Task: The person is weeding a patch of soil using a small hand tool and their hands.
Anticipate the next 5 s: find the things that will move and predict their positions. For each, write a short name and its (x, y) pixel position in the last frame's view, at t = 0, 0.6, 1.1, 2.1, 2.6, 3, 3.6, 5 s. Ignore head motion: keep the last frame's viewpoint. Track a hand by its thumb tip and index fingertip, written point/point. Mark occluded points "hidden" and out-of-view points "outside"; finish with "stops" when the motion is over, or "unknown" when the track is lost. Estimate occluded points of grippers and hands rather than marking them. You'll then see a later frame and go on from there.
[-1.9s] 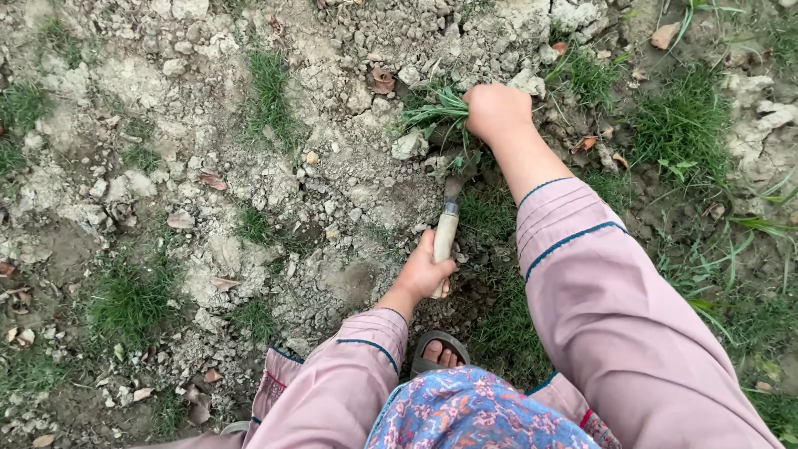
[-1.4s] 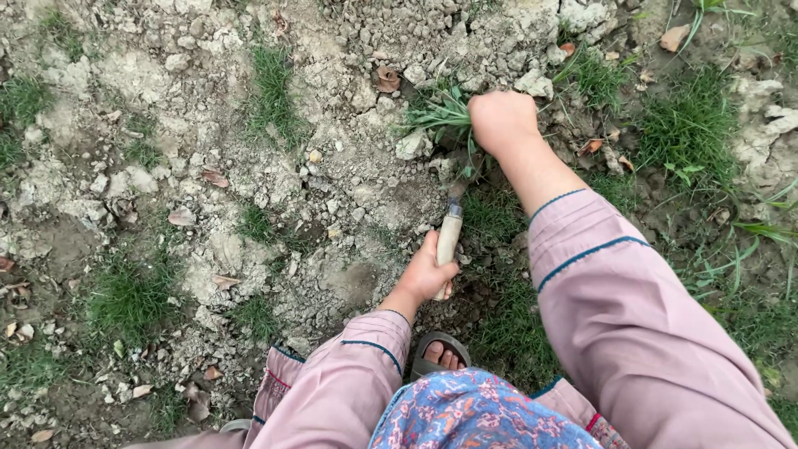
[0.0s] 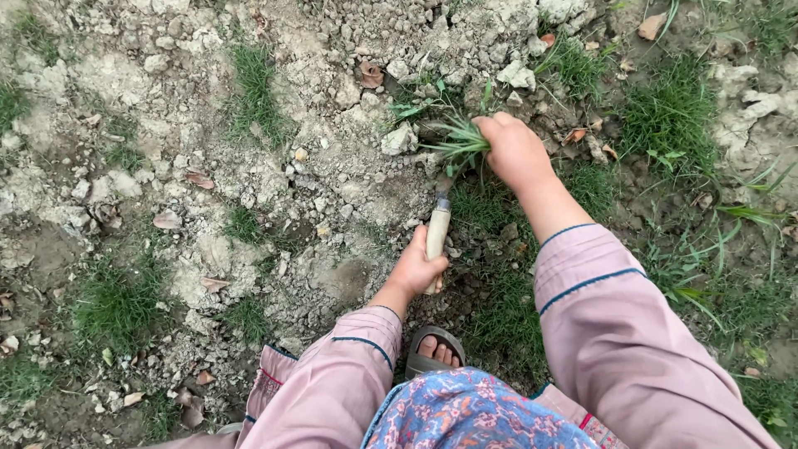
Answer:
bunch of green weeds: (464, 140) (454, 123) (459, 153) (528, 123) (494, 118) (466, 127) (521, 107) (569, 155)
right hand: (491, 144)/(474, 123) (486, 138)/(485, 133) (480, 169)/(482, 162) (511, 133)/(509, 128) (474, 131)/(492, 125) (485, 146)/(491, 137) (502, 118)/(501, 120) (551, 154)/(545, 160)

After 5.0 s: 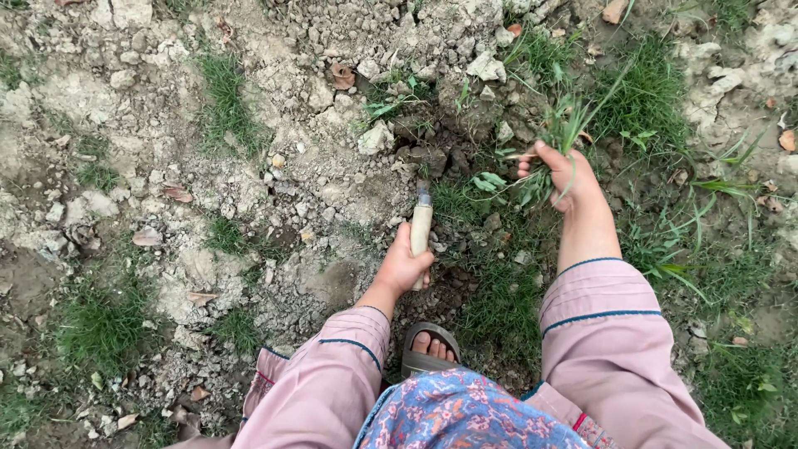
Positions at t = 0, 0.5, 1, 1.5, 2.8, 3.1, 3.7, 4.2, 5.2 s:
wooden-handled weeding trowel: (423, 208) (423, 209) (419, 208) (417, 206) (396, 153) (388, 161) (366, 166) (380, 142) (366, 129)
bunch of green weeds: (557, 143) (468, 98) (446, 100) (456, 104) (535, 152) (535, 160) (542, 167) (537, 159) (438, 132)
left hand: (431, 256)/(421, 230) (432, 258)/(422, 232) (428, 255)/(418, 228) (426, 253)/(417, 229) (370, 230)/(366, 207) (367, 223)/(352, 209) (348, 220)/(333, 214) (357, 202)/(345, 190) (333, 184)/(330, 169)
right hand: (539, 144)/(533, 149) (453, 112)/(466, 93) (461, 114)/(461, 100) (460, 123)/(461, 107) (519, 148)/(515, 150) (516, 157)/(511, 160) (526, 165)/(520, 166) (520, 149)/(513, 158) (427, 141)/(444, 133)

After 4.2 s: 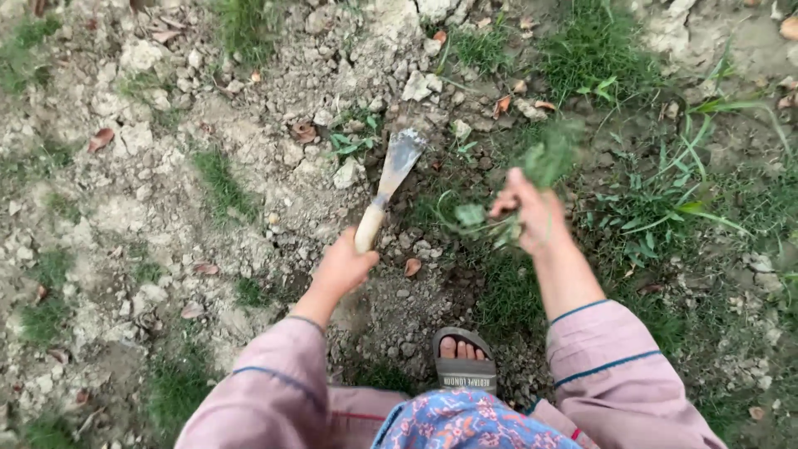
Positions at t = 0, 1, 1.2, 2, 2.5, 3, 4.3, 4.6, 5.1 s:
wooden-handled weeding trowel: (383, 197) (352, 201) (352, 201) (414, 179) (436, 198) (438, 194) (414, 186) (449, 185) (380, 196)
bunch of green weeds: (536, 175) (444, 166) (459, 159) (513, 188) (525, 205) (480, 183) (439, 183) (480, 181) (421, 185)
left hand: (373, 258)/(363, 247) (331, 258)/(331, 243) (325, 262)/(326, 247) (373, 218)/(373, 197) (407, 231)/(400, 215) (440, 223)/(435, 208) (396, 218)/(422, 184) (450, 210)/(449, 212) (367, 217)/(399, 180)
right hand: (514, 170)/(512, 179) (435, 178)/(451, 165) (445, 170)/(451, 166) (496, 191)/(495, 209) (496, 217)/(491, 236) (454, 175)/(430, 183) (418, 176)/(401, 180) (457, 169)/(437, 174) (400, 179)/(384, 188)

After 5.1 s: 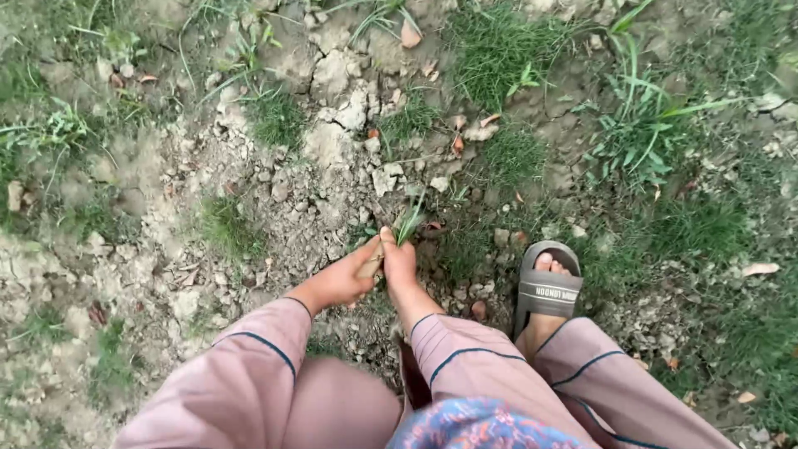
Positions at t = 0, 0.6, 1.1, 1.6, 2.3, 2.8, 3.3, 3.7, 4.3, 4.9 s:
wooden-handled weeding trowel: (377, 256) (385, 238) (383, 239) (383, 242) (382, 244) (382, 241) (372, 242) (328, 239) (377, 236) (370, 225)
bunch of green weeds: (407, 222) (490, 191) (461, 193) (465, 197) (508, 211) (558, 210) (452, 174) (387, 216) (389, 192) (382, 185)
left hand: (371, 283)/(379, 234) (362, 287)/(371, 237) (361, 289)/(371, 237) (357, 291)/(369, 238) (358, 292)/(370, 239) (358, 288)/(369, 236) (363, 282)/(364, 238) (321, 282)/(323, 236) (389, 238)/(382, 218) (387, 235)/(370, 215)
right hand: (385, 230)/(379, 245) (470, 201)/(473, 207) (461, 206)/(472, 200) (458, 212)/(466, 209) (495, 210)/(487, 213) (558, 195)/(551, 195) (438, 189)/(440, 196) (367, 223)/(381, 243) (368, 198)/(367, 218) (361, 202)/(362, 221)

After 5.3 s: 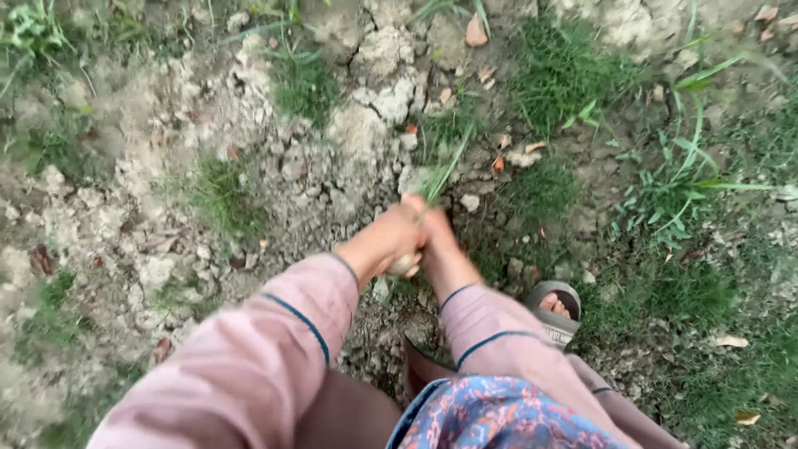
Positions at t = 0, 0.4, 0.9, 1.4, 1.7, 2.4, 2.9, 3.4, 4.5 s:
wooden-handled weeding trowel: (409, 243) (407, 232) (413, 224) (409, 226) (409, 219) (404, 243) (407, 205) (431, 260) (282, 295)
bunch of green weeds: (435, 185) (435, 200) (448, 157) (433, 153) (450, 141) (484, 156) (572, 183) (659, 197) (437, 218)
left hand: (424, 238)/(423, 234) (414, 264)/(410, 222) (417, 268)/(404, 221) (416, 267)/(405, 223) (418, 256)/(404, 220) (406, 286)/(402, 257) (389, 263)/(382, 246) (404, 308)/(399, 295) (309, 353)/(300, 345)
right hand: (408, 195)/(399, 213) (416, 209)/(406, 221) (446, 172)/(454, 159) (449, 170)/(447, 158) (452, 159)/(454, 148) (466, 156)/(459, 162) (570, 164)/(563, 173) (636, 181)/(641, 196) (431, 235)/(432, 230)

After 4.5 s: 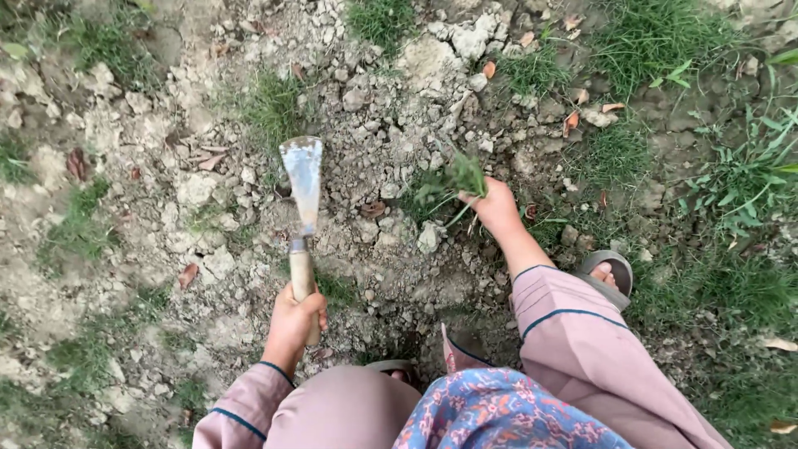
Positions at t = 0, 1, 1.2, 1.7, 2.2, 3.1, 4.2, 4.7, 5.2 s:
wooden-handled weeding trowel: (301, 239) (390, 279) (389, 276) (384, 275) (363, 277) (317, 269) (297, 252) (354, 224) (528, 216)
bunch of green weeds: (466, 178) (497, 186) (500, 188) (545, 177) (526, 152) (456, 175) (648, 118) outside outside
left hand: (323, 301)/(315, 292) (352, 342)/(342, 328) (351, 339)/(342, 324) (349, 336)/(339, 323) (333, 341)/(323, 331) (304, 337)/(301, 327) (298, 319)/(296, 302) (342, 292)/(340, 278) (492, 267)/(486, 254)
right hand: (458, 196)/(459, 191) (475, 200)/(477, 202) (476, 202)/(480, 203) (516, 181)/(517, 180) (504, 160)/(508, 160) (445, 195)/(441, 204) (608, 130)/(619, 134) outside outside

